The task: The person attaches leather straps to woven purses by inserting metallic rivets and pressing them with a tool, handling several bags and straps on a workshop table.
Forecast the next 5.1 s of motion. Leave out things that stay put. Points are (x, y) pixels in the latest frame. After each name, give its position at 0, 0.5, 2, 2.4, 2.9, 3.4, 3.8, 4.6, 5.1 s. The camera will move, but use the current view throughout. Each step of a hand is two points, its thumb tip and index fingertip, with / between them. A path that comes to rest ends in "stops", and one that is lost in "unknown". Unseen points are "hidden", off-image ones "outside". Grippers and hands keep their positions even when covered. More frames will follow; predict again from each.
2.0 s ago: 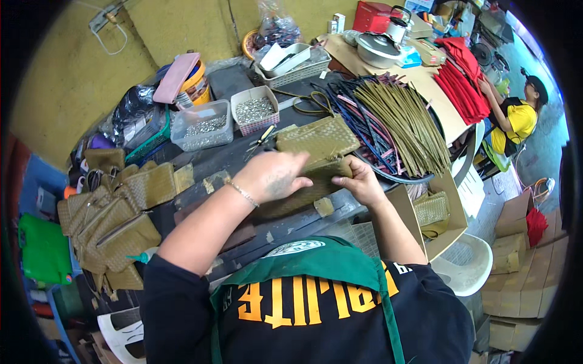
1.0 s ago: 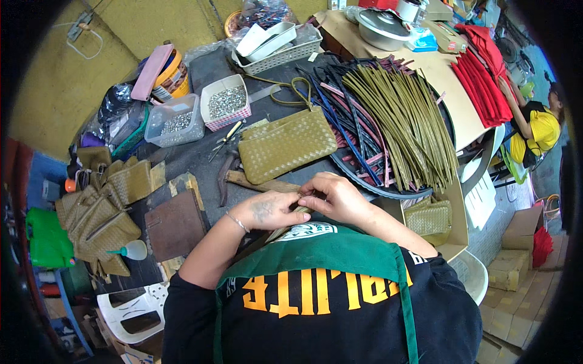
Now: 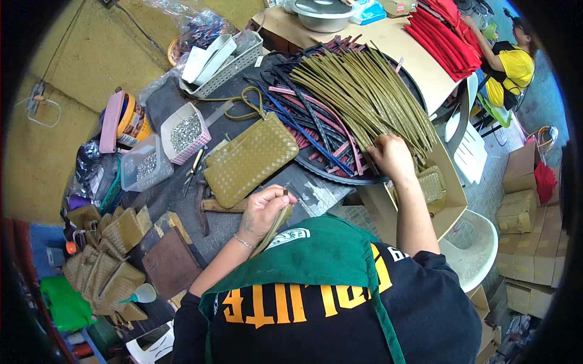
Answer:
olive woven purse: (273, 229) (273, 234) (285, 223) (287, 222) (278, 224) (269, 241) (267, 245) (282, 232) (275, 237)
olive leather strap: hidden hidden (340, 174) (357, 153) (348, 134) (345, 137) (341, 146) (309, 139) (296, 126)
left hand: (288, 199)/(294, 203) (291, 208)/(299, 193) (275, 167)/(277, 162) (284, 170)/(287, 165) (294, 193)/(297, 190) (301, 211)/(301, 204) (300, 210)/(300, 205) (296, 199)/(299, 202) (276, 203)/(281, 202)
right hand: (371, 145)/(379, 143) (383, 134)/(387, 133) (414, 181)/(416, 183) (423, 129)/(418, 127) (324, 158)/(324, 153) (321, 175)/(322, 158) (317, 185)/(319, 168) (317, 119)/(324, 107) (201, 135)/(202, 136)

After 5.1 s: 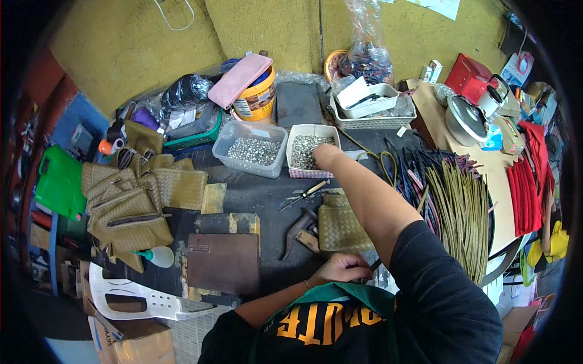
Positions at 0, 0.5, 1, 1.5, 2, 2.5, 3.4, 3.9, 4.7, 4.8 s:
olive woven purse: (352, 298) (344, 300) (337, 301) hidden hidden hidden hidden hidden hidden hidden
olive leather strap: (425, 225) (423, 209) (414, 233) (425, 255) (431, 261) (427, 279) (432, 294) (428, 306) (432, 303) (432, 300)
small metal rivet: hidden hidden (400, 273) (391, 287) hidden hidden hidden hidden hidden hidden
left hand: (370, 272)/(372, 273) (369, 273)/(371, 274) (378, 269)/(377, 268) (386, 290)/(385, 284) (387, 298)/(383, 291) (389, 318)/(385, 314) (374, 305)/(376, 299) (371, 306)/(373, 299) (374, 306)/(381, 300) (374, 305)/(381, 299)
right hand: (321, 156)/(319, 156) (321, 153)/(320, 152) (403, 271)/(402, 262) (395, 289)/(394, 283) (391, 289)/(401, 280) (430, 233)/(436, 223) (399, 292)/(407, 285) (393, 303)/(402, 295) (385, 309)/(401, 292) (385, 307)/(401, 290)

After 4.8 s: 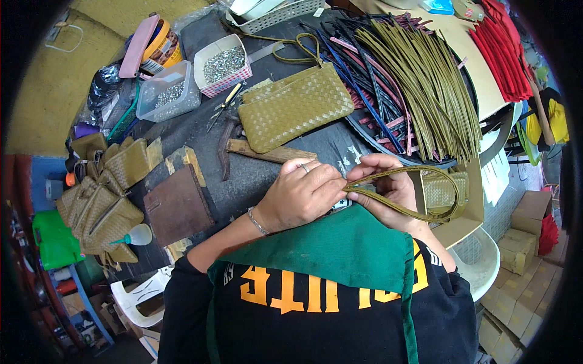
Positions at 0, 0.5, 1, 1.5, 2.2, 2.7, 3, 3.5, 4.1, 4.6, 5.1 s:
olive woven purse: hidden hidden hidden hidden hidden hidden (182, 204) (216, 197) (239, 205) (238, 202) (237, 199)
olive leather strap: (414, 171) (402, 238) (409, 208) (227, 125) (182, 174) (165, 147) (264, 204) (326, 253) (327, 267) (349, 221) (341, 260)
small metal rivet cap: hidden hidden hidden hidden hidden hidden (189, 138) (261, 217) (272, 227) hidden hidden
left hand: (338, 196)/(341, 185) (339, 205)/(346, 198) (338, 218)/(339, 207) (234, 216)/(225, 208) (200, 229)/(199, 221) (206, 233)/(202, 224) (218, 225)/(212, 214) (249, 226)/(249, 221) (259, 231)/(258, 228) (271, 230)/(272, 218) (269, 232)/(268, 223)
right hand: (352, 195)/(362, 165) (362, 217)/(366, 205) (353, 220)/(353, 210) (194, 90)/(192, 87) (196, 90)/(197, 88) (188, 75)/(185, 74) (188, 135)/(183, 131) (268, 220)/(261, 214) (279, 229)/(272, 224) (301, 224)/(287, 211) (302, 243)/(284, 230)

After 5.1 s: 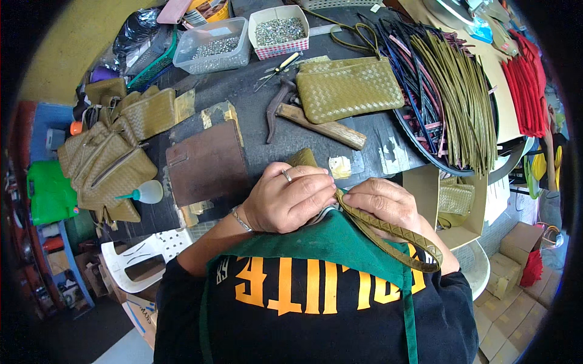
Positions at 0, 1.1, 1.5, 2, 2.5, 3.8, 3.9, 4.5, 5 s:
olive woven purse: (301, 161) (306, 168) (306, 168) (306, 167) (311, 166) (288, 207) (286, 211) (287, 213) (337, 131)
olive leather strap: (396, 234) (398, 239) (398, 238) (398, 239) (399, 236) (368, 125) (371, 132) (373, 119) (414, 88)
left hand: (328, 199)/(332, 190) (324, 215)/(331, 212) (324, 217)/(329, 214) (322, 216)/(327, 214) (324, 206)/(329, 198) (338, 182)/(333, 174) (333, 181)/(336, 172) (331, 170)/(335, 170) (336, 151)/(338, 135)
right hand: (357, 215)/(348, 199) (350, 207)/(357, 182) (350, 208)/(357, 180) (348, 209)/(352, 187) (349, 215)/(362, 171) (335, 176)/(343, 146) (337, 173)/(342, 143) (347, 148)/(359, 128) (374, 119)/(362, 115)

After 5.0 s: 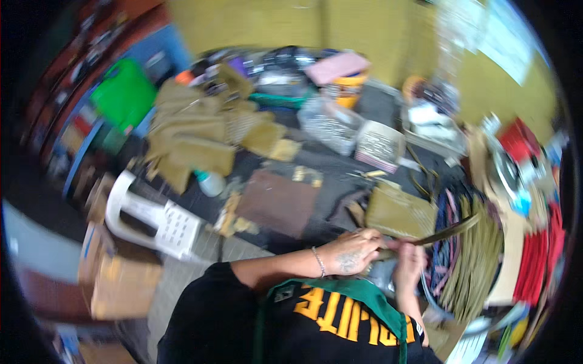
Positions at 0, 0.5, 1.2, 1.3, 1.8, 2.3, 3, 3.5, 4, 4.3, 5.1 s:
olive woven purse: (376, 241) (408, 219) (400, 214) stops
olive leather strap: (442, 234) (429, 179) stops
squeeze bottle with teal nozzle: (210, 182) (210, 182) (210, 182) (210, 182) (207, 182) (304, 123) (431, 128) (433, 122) (430, 113) (427, 110) (404, 81)
left hand: (372, 252)/(379, 242) (200, 140)/(197, 136) (192, 178)/(192, 169) (196, 176)/(194, 167) (196, 167)/(192, 165) (294, 74)/(288, 70) (441, 87)/(431, 83) (441, 81)/(433, 78) (435, 68)/(428, 65) (429, 63)/(423, 61) (405, 46)/(398, 46)
right hand: (407, 243)/(401, 238) (439, 199)/(454, 195) (399, 241)/(407, 234) (396, 244)/(405, 237) (385, 260)/(397, 253) (391, 286)/(404, 277) (396, 296)/(404, 287) (394, 293)/(400, 285) (393, 293)/(400, 285) (393, 289)/(400, 283) (396, 282)/(399, 283)

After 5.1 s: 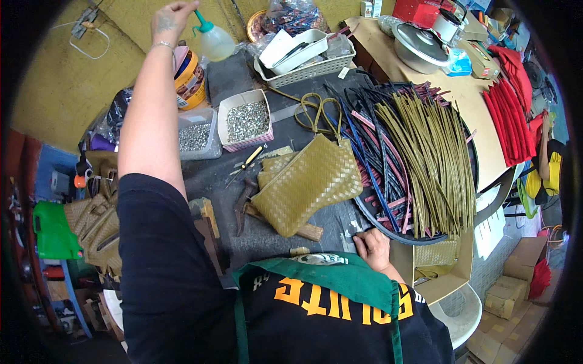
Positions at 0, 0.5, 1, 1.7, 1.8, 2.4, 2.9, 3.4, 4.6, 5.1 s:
squeeze bottle with teal nozzle: (215, 41) (235, 65) (233, 64) (233, 64) (233, 64) (233, 64) (232, 68) (229, 67) hidden hidden
left hand: (197, 6)/(192, 12) (227, 41)/(220, 45) (199, 74)/(203, 78) (305, 255)/(302, 253) (311, 253)/(308, 244) (213, 52)/(200, 50) (220, 48)/(207, 52) (217, 43)/(211, 49) (112, 334)/(104, 327) unknown
right hand: (356, 239)/(360, 238) (356, 244)/(360, 242) (358, 240)/(361, 239) (362, 229)/(365, 227) (361, 232)/(364, 230) (347, 242)/(347, 233) (350, 252)/(347, 241) (352, 253)/(349, 239) (344, 248)/(342, 239) (336, 247)/(335, 237)

